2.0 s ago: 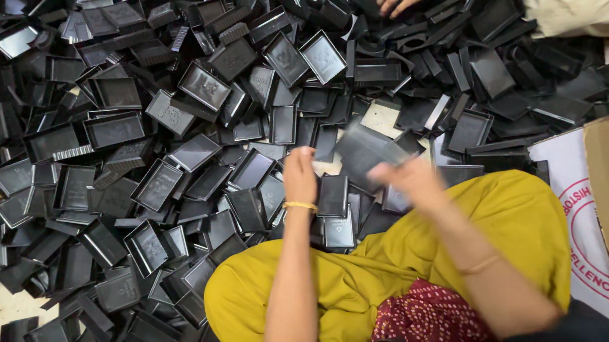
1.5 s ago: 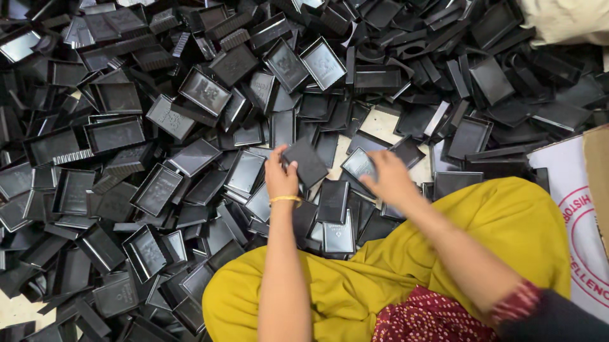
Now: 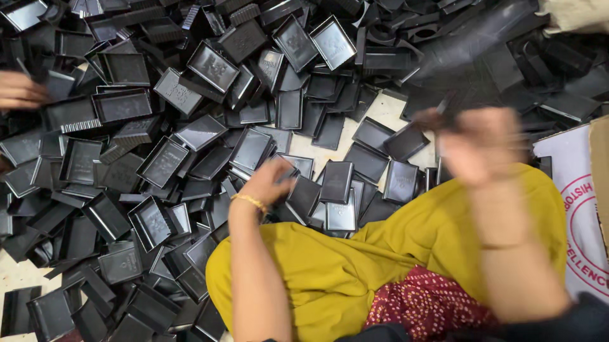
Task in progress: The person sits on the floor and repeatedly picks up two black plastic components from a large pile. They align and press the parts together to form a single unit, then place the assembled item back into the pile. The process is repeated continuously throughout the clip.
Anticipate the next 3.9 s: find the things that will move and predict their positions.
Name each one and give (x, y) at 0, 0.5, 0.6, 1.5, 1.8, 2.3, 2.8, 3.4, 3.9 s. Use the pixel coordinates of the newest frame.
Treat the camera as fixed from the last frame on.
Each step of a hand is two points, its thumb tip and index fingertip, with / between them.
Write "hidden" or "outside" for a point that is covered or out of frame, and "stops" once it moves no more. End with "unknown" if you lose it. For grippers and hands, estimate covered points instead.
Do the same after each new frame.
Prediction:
black ribbed plastic tray: (303, 197) (296, 185) (295, 162) (322, 174) (326, 172) hidden hidden hidden hidden
black ribbed plastic tray: hidden hidden hidden hidden hidden hidden (309, 164) (339, 181) (448, 92)
black plastic cover: hidden hidden hidden hidden hidden (367, 160) (367, 151) (347, 181) hidden
left hand: (295, 184)/(293, 168) (285, 174)/(289, 159) (276, 153)/(274, 131) (295, 135)/(313, 147) (293, 130)/(302, 143) (226, 147)/(221, 144) (276, 143)/(303, 128) (315, 149)/(331, 154) (270, 149)/(257, 136)
right hand: (476, 115)/(468, 109) (350, 191)/(314, 181) (366, 195)/(330, 183) (330, 185)/(331, 192) (338, 194)/(357, 191) (408, 182)/(397, 163) (359, 180)/(370, 141) (333, 189)/(343, 195) (473, 140)/(441, 136)

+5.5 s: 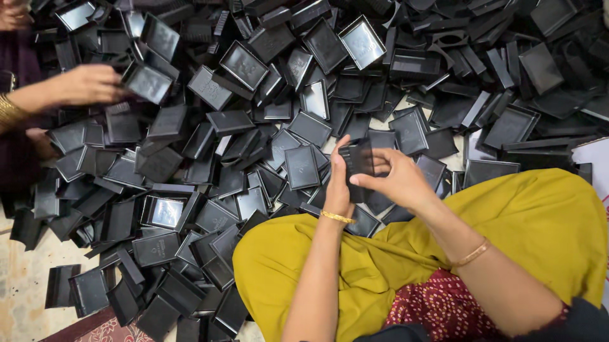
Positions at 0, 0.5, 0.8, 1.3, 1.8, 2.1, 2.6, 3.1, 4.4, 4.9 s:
black ribbed plastic tray: (356, 169) (357, 191) hidden hidden hidden hidden hidden hidden hidden hidden
black plastic cover: hidden hidden hidden hidden hidden hidden hidden hidden (380, 185) (428, 156)
left hand: (333, 155)/(347, 138) (330, 150)/(336, 159) (244, 186)/(229, 180) (242, 185)/(231, 175) (261, 155)/(256, 149) (249, 218)/(235, 204) (277, 182)/(277, 175) (223, 128)/(210, 118) (302, 147)/(311, 125) (336, 167)/(339, 144)
right hand: (357, 182)/(365, 158) (365, 214)/(377, 205) unknown

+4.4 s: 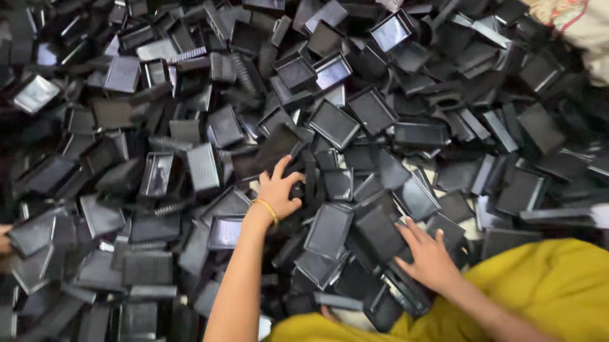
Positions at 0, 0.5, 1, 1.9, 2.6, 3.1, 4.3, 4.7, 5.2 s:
black ribbed plastic tray: hidden (350, 232) (363, 228) (364, 246) hidden hidden hidden hidden hidden
black plastic cover: (381, 234) (429, 207) (374, 226) (368, 241) hidden hidden hidden hidden hidden
black ribbed plastic tray: hidden hidden hidden hidden hidden (358, 231) (369, 228) (371, 235) hidden
black plastic cover: hidden hidden hidden hidden hidden (431, 202) (376, 221) (377, 233) hidden
black ribbed plastic tray: hidden hidden (390, 306) (390, 306) (390, 306) (390, 306) (390, 306) (390, 306) (385, 278)
left hand: (296, 203)/(304, 179) (340, 244)/(339, 214) (361, 249)/(348, 189) (328, 207)/(334, 217) (354, 214)/(346, 195) (335, 208)/(352, 188) (347, 203)/(358, 190) (346, 202)/(347, 207) (377, 232)/(361, 224)
right hand: (399, 261)/(399, 223) (424, 227)/(435, 195) (372, 246)/(377, 211) (374, 267)/(382, 250) (439, 218)/(437, 179) (445, 184)/(454, 160) (376, 244)/(380, 209) (376, 249)/(365, 231) outside/(594, 175)

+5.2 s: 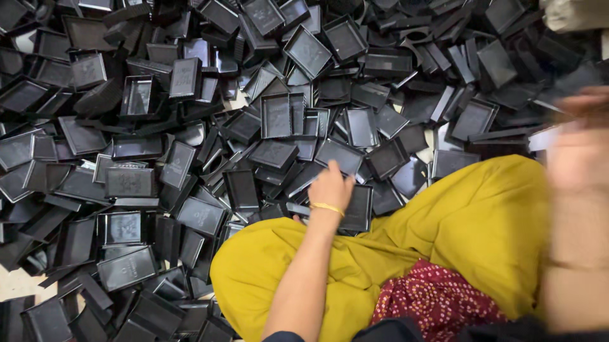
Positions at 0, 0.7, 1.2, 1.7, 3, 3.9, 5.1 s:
black ribbed plastic tray: (354, 207) (323, 165) (328, 164) (332, 163) hidden hidden hidden
black plastic cover: (341, 157) (360, 137) (340, 151) (336, 161) hidden hidden hidden
black ribbed plastic tray: (277, 116) (277, 116) (277, 116) (277, 116) (298, 123) (332, 163) (332, 164)
black plastic cover: hidden hidden hidden hidden (341, 160) (360, 166) (340, 163)
left hand: (351, 175)/(337, 168) (307, 166)/(311, 141) (302, 146)/(317, 136) (299, 144)/(314, 131) (301, 160)/(292, 140) (332, 153)/(331, 132) (309, 144)/(322, 133)
right hand: (557, 110)/(538, 105) (373, 135)/(374, 125) (335, 176)/(345, 142) (327, 190)/(340, 152) (426, 168)/(418, 129) (359, 135)/(359, 126) (328, 171)/(337, 135)

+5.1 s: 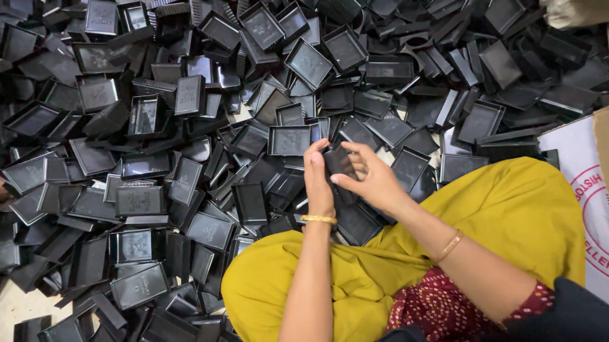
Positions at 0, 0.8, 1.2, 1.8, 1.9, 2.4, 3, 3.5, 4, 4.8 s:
black ribbed plastic tray: (338, 173) (345, 184) hidden hidden hidden hidden hidden hidden hidden hidden
black ribbed plastic tray: (289, 141) (289, 141) (288, 140) (317, 164) (343, 161) (332, 179) (329, 177) (339, 191) hidden hidden
black plastic cover: hidden hidden (359, 172) (361, 174) (378, 171) (341, 182) (336, 175) (345, 188) hidden hidden
black plastic tray: hidden hidden hidden hidden hidden hidden hidden (300, 159) (300, 159) (348, 162)
left hand: (314, 154)/(327, 142) (320, 149)/(318, 167) (318, 155)/(297, 135) (313, 173)/(296, 145) (326, 172)/(314, 142) (330, 158)/(329, 150) (307, 154)/(318, 145) (311, 152)/(318, 161) (356, 165)/(345, 153) (321, 154)/(323, 143)
right hand: (335, 179)/(341, 143) (348, 196)/(350, 191) outside/(592, 116) (381, 168)/(376, 160) (385, 165)/(382, 156) (338, 181)/(339, 176) (336, 188)/(337, 158) (346, 185)/(334, 183) (484, 145)/(480, 141) (403, 187)/(401, 176)

